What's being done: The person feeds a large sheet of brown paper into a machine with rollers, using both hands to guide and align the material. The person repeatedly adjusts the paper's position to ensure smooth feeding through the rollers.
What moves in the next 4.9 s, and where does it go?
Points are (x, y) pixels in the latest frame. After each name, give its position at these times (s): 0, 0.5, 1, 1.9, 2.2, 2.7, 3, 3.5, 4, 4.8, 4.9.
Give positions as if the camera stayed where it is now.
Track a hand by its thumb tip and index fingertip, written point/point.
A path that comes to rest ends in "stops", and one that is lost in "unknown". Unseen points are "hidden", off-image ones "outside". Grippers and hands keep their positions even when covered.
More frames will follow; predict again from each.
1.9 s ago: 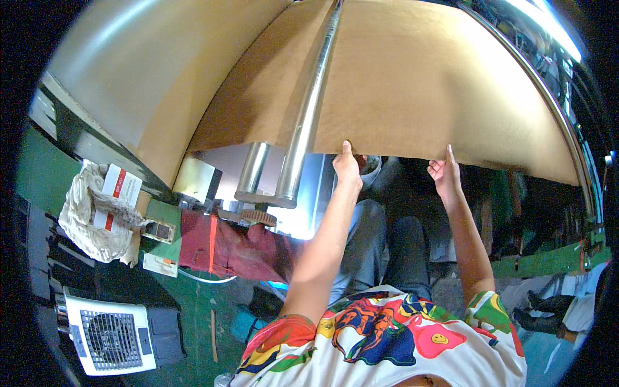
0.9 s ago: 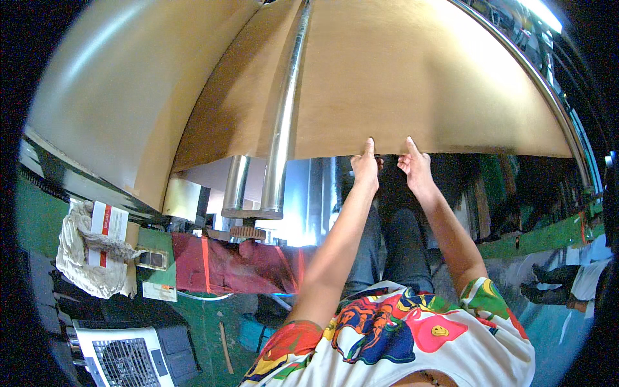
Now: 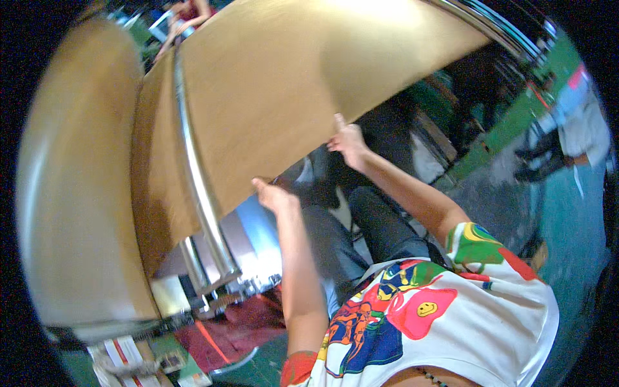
large brown paper sheet: (276, 97) (288, 74) (297, 68) (266, 90) (243, 102) (237, 103) (244, 103) (245, 102) (233, 111) (228, 114) (229, 114)
left hand: (255, 177)/(263, 171) (298, 142)/(305, 152) (284, 151)/(289, 161) (266, 174)/(275, 177) (267, 180)/(273, 183) (255, 191)/(264, 197) (249, 198)/(257, 204) (274, 164)/(289, 169) (262, 178)/(279, 183) (248, 185)/(263, 192) (247, 189)/(260, 193)
right hand: (337, 114)/(329, 131) (320, 124)/(312, 143) (339, 103)/(339, 114) (342, 110)/(334, 122) (341, 117)/(337, 132) (330, 123)/(330, 143) (324, 131)/(325, 150) (313, 140)/(316, 159) (306, 143)/(311, 150) (370, 87)/(367, 97) (369, 91)/(367, 101)

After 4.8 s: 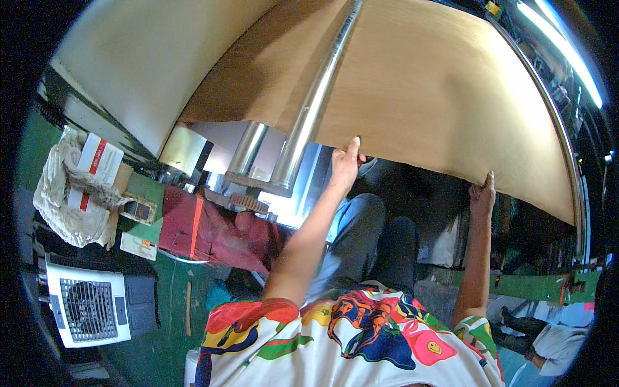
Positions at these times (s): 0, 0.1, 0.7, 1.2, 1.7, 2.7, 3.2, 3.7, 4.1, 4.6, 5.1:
large brown paper sheet: (397, 77) (397, 78) (408, 82) (417, 83) (419, 80) (415, 83) (415, 79) (389, 138) (390, 149) (398, 151) (390, 109)
left hand: (358, 139)/(363, 156) (353, 140)/(359, 154) (336, 132)/(339, 147) (375, 138)/(364, 135) (360, 138)/(364, 141) (364, 133)/(360, 132) (386, 142)/(389, 151) (364, 144)/(374, 149) (355, 143)/(367, 156) (378, 141)/(384, 149) (365, 140)/(367, 147)
right hand: (493, 171)/(484, 175) (489, 173)/(481, 177) (475, 172)/(466, 177) (460, 168)/(453, 172) (450, 163)/(444, 164) (419, 152)/(409, 157) (427, 155)/(424, 160) (471, 177)/(466, 180) (469, 177)/(461, 179) (465, 170)/(458, 175) (454, 170)/(444, 173)

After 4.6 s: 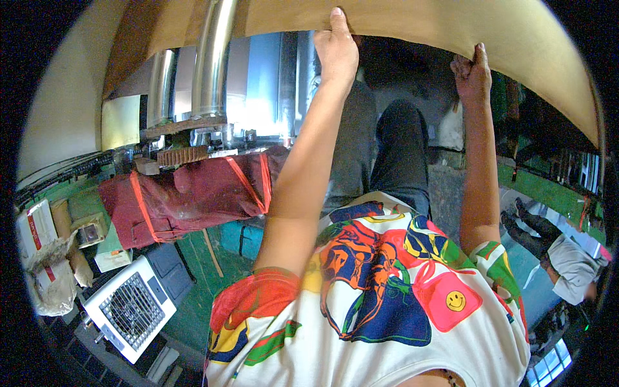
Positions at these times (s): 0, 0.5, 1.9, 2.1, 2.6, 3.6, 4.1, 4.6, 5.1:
large brown paper sheet: (377, 17) outside outside outside outside outside outside outside hidden
left hand: (340, 8)/(355, 18) (321, 11)/(330, 21) (310, 145)/(317, 147) (275, 239)/(272, 233) (332, 239)/(334, 240) (331, 247)/(329, 244) (299, 237)/(300, 240) (295, 202)/(295, 201) (320, 191)/(323, 177)
right hand: (479, 43)/(471, 48) (464, 41)/(450, 44) (421, 18)/(406, 25) (422, 15)/(412, 21) outside outside (341, 1)/(331, 19) (300, 7)/(296, 14) (473, 23)/(461, 32)

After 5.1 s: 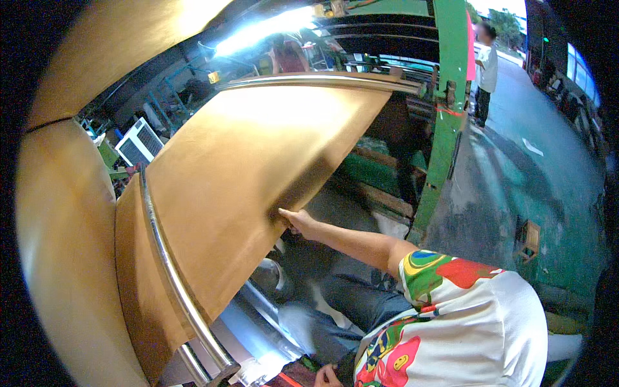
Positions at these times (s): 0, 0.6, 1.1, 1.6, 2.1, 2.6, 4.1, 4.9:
large brown paper sheet: (227, 179) (240, 194) (229, 264) (204, 253) (219, 275) (243, 288) (170, 337) (163, 340)
left hand: (338, 364)/(334, 357) (313, 326)/(310, 322) (319, 327)/(316, 321) (304, 329)/(298, 325) (153, 365)/(171, 368) (151, 367)/(157, 363) (145, 363)/(146, 357) (146, 359)/(148, 354)
right hand: (280, 207)/(284, 219) (274, 227)/(274, 240) (282, 236)/(283, 246) (274, 247)/(277, 258) (264, 251)/(270, 263) (259, 265)/(260, 277) (232, 284)/(238, 300) (220, 296)/(227, 310)

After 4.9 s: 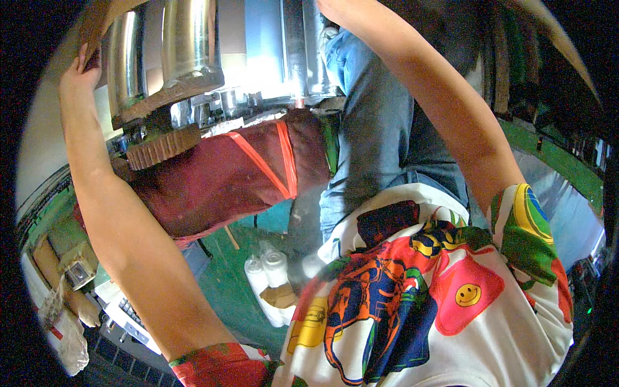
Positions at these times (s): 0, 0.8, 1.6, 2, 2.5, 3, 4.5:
large brown paper sheet: (108, 15) hidden outside hidden hidden hidden hidden
left hand: (80, 55)/(88, 44) (85, 63)/(90, 53) (99, 36)/(106, 22) (95, 40)/(100, 33) (99, 49)/(98, 50) (94, 43)/(98, 36) (86, 59)/(90, 52)
right hand: outside (543, 23)/(537, 25) unknown

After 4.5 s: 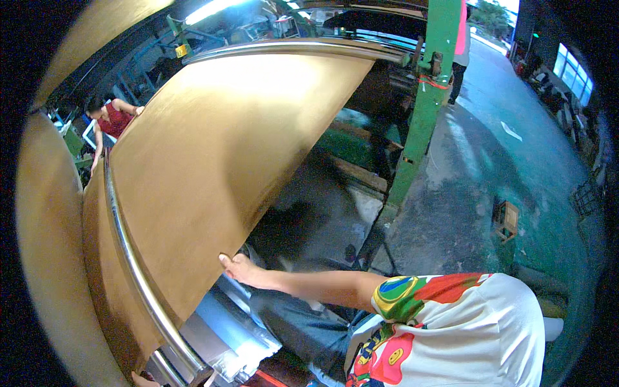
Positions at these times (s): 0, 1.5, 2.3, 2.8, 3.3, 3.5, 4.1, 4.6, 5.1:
large brown paper sheet: (193, 174) (205, 156) (197, 164) (197, 169) (193, 171) (186, 208) (155, 235) (154, 236) (169, 225)
right hand: (220, 257)/(232, 275) (257, 192)/(262, 210) (245, 204)/(244, 221) (238, 216)/(238, 233) (228, 226)/(229, 243) (226, 236)/(229, 249) (225, 234)/(229, 245) (218, 248)/(224, 259) (212, 258)/(219, 274)

